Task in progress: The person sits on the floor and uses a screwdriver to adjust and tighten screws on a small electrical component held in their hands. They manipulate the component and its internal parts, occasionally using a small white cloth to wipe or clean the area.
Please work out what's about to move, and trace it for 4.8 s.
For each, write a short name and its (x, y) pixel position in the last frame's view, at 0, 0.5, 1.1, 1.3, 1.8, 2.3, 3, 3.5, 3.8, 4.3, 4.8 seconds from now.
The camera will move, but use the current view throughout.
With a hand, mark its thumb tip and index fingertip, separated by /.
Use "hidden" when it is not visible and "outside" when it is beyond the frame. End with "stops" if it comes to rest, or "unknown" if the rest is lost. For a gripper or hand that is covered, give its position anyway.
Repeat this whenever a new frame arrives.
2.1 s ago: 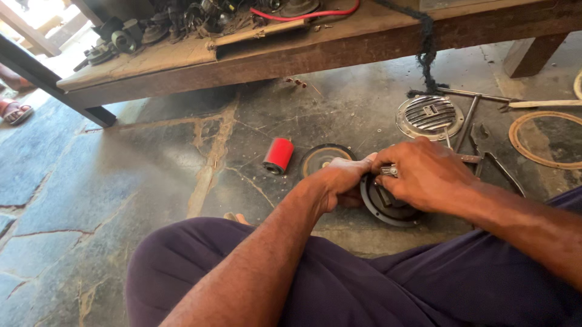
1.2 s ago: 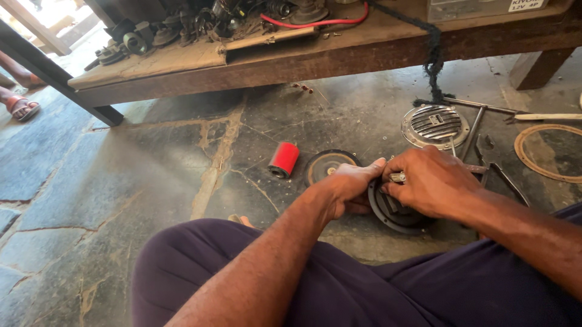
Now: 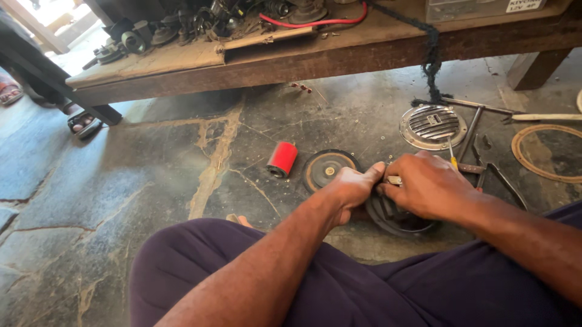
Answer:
small metal contact breaker assembly: (394, 181) (397, 184) (394, 194) (394, 197) (393, 193) (393, 193) (394, 193) (394, 193) stops
left hand: (382, 163)/(379, 187) (378, 187)/(378, 186) (387, 193)/(394, 189) (386, 193)/(394, 189) (385, 196)/(393, 189) (384, 192)/(391, 190) (383, 194)/(393, 191) (381, 195)/(393, 193) (383, 194)/(393, 190) (378, 194)/(389, 184) (383, 190)/(390, 191)
right hand: (384, 190)/(386, 181) (393, 179)/(388, 163) (387, 192)/(389, 184) (390, 192)/(388, 185) (390, 188)/(390, 186) (389, 190)/(388, 184) (393, 191)/(393, 185) (394, 188)/(392, 184) (392, 188)/(391, 185) (393, 182)/(388, 181) (387, 186)/(387, 181)

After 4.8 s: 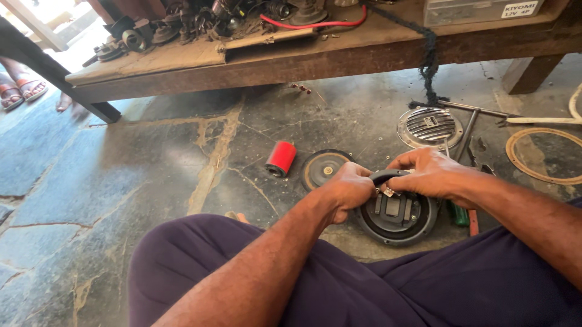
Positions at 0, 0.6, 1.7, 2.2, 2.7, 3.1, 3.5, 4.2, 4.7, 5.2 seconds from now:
round black horn housing: (397, 208) (396, 209) (398, 210) (396, 210) (396, 210) (395, 212) (394, 211) (383, 191) (393, 183) (393, 182)
small metal contact breaker assembly: (387, 191) (385, 192) (387, 194) (386, 196) (386, 196) (385, 198) (385, 197) (386, 178) (386, 169) hidden
left hand: (380, 190)/(387, 192) (377, 192)/(386, 193) (382, 191)/(389, 186) (376, 194)/(387, 191) (377, 193)/(385, 191) (376, 192)/(388, 187) (375, 192)/(387, 184) (362, 171)/(361, 169) (368, 153)/(372, 164) (365, 154)/(369, 167)
right hand: (384, 186)/(384, 182) (382, 185)/(386, 183) (381, 188)/(387, 185) (380, 188)/(387, 181) (381, 187)/(385, 180) (383, 189)/(385, 181) (382, 189)/(385, 181) (378, 187)/(372, 166) (373, 177)/(379, 164) (373, 179)/(380, 170)

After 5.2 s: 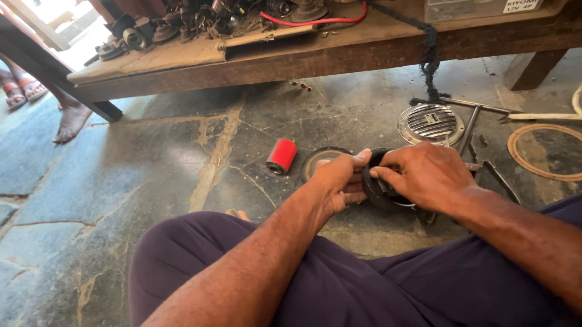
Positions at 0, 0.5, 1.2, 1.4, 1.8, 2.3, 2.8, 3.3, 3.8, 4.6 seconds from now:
round black horn housing: (395, 180) (397, 179) (397, 180) (396, 179) (393, 179) (385, 191) (388, 186) (384, 190) stops
small metal contact breaker assembly: hidden hidden hidden hidden (383, 165) (435, 132) (389, 178) (418, 133) (422, 104) (417, 105)
left hand: (366, 151)/(370, 165) (372, 150)/(376, 161) (370, 153)/(372, 164) (371, 150)/(374, 161) (366, 150)/(369, 163) (373, 151)/(373, 167) (367, 146)/(372, 166) (369, 151)/(362, 174) (371, 178)/(376, 154) (375, 166)/(382, 164)
right hand: (375, 176)/(382, 168) (381, 175)/(383, 166) (377, 180)/(385, 172) (376, 176)/(380, 160) (380, 163)/(387, 158) (432, 114)/(426, 110) (387, 176)/(377, 175) (421, 117)/(408, 120) (430, 105)/(425, 99) (423, 111)/(419, 99)

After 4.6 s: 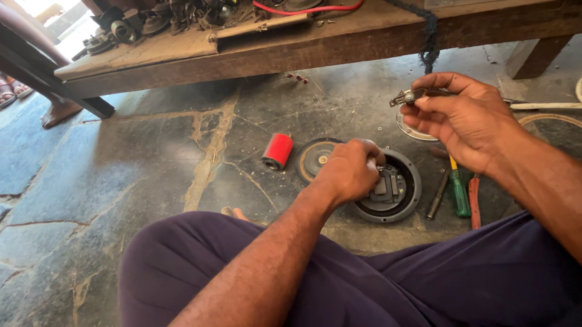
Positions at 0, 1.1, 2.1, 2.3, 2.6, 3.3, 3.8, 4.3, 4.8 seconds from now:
small metal contact breaker assembly: (416, 96) (407, 162) (464, 111) (430, 109) (397, 141) (402, 142) (401, 144) (410, 127) (405, 135)
left hand: (374, 160)/(381, 157) (394, 160)/(392, 159) (387, 158)/(386, 141) (384, 154)/(385, 145) (382, 151)/(386, 147) (381, 153)/(382, 147) (386, 157)/(385, 148) (391, 153)/(387, 149) (389, 152)/(396, 145)
right hand: (422, 103)/(419, 90) (394, 176)/(395, 161) (461, 91)/(447, 88) (444, 98)/(432, 90) (404, 134)/(403, 123) (404, 140)/(402, 126) (406, 139)/(407, 125) (413, 128)/(417, 117) (406, 135)/(406, 121)

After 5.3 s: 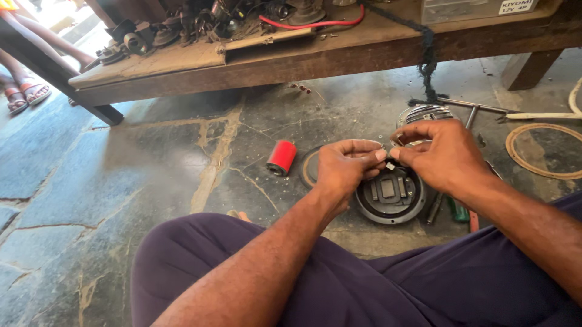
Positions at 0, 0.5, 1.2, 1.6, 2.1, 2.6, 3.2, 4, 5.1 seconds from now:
round black horn housing: (388, 189) (388, 189) (378, 221) (384, 219) stops
small metal contact breaker assembly: (394, 147) (367, 153) (345, 183) (366, 174) (382, 170) (384, 167) (385, 165) (390, 171) (394, 176)
small white insulator block: hidden (374, 155) (376, 174) (390, 160) (412, 137) (399, 183) (396, 165) (394, 172) (398, 178)
left hand: (382, 152)/(379, 148) (369, 152)/(373, 146) (339, 187)/(340, 192) (356, 172)/(357, 178) (373, 168)/(364, 167) (375, 170)/(376, 158) (384, 170)/(383, 156) (386, 177)/(389, 164) (390, 186)/(393, 159)
right hand: (394, 156)/(396, 140) (384, 161)/(378, 150) (394, 205)/(413, 204) (383, 187)/(371, 175) (412, 150)/(405, 136) (389, 190)/(391, 178) (392, 171)/(402, 162) (393, 182)/(395, 161) (398, 188)/(401, 178)

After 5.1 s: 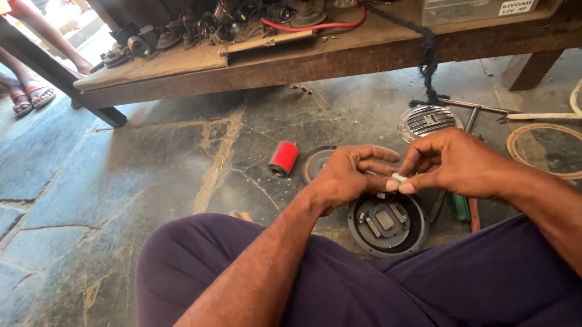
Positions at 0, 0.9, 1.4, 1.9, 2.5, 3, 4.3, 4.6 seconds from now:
round black horn housing: (387, 220) (387, 220) (387, 220) (379, 208) (370, 211) stops
small metal contact breaker assembly: (396, 176) (390, 169) (393, 162) (377, 156) (377, 162) (377, 167) (382, 173) (383, 164)
small white insulator block: (399, 178) (387, 171) (386, 164) (375, 158) (373, 162) (372, 168) (379, 174) (376, 170)
left hand: (392, 186)/(395, 159) (384, 177)/(385, 157) (384, 169)/(381, 150) (374, 158)/(377, 151) (371, 162)/(374, 158) (371, 169)/(373, 163) (381, 180)/(382, 173) (387, 181)/(379, 169)
right hand: (399, 188)/(402, 179) (390, 180)/(395, 176) (391, 172)/(395, 165) (378, 205)/(371, 174) (380, 179)/(389, 176) (388, 181)/(383, 174) (384, 180)/(391, 177) (387, 174)/(387, 170)

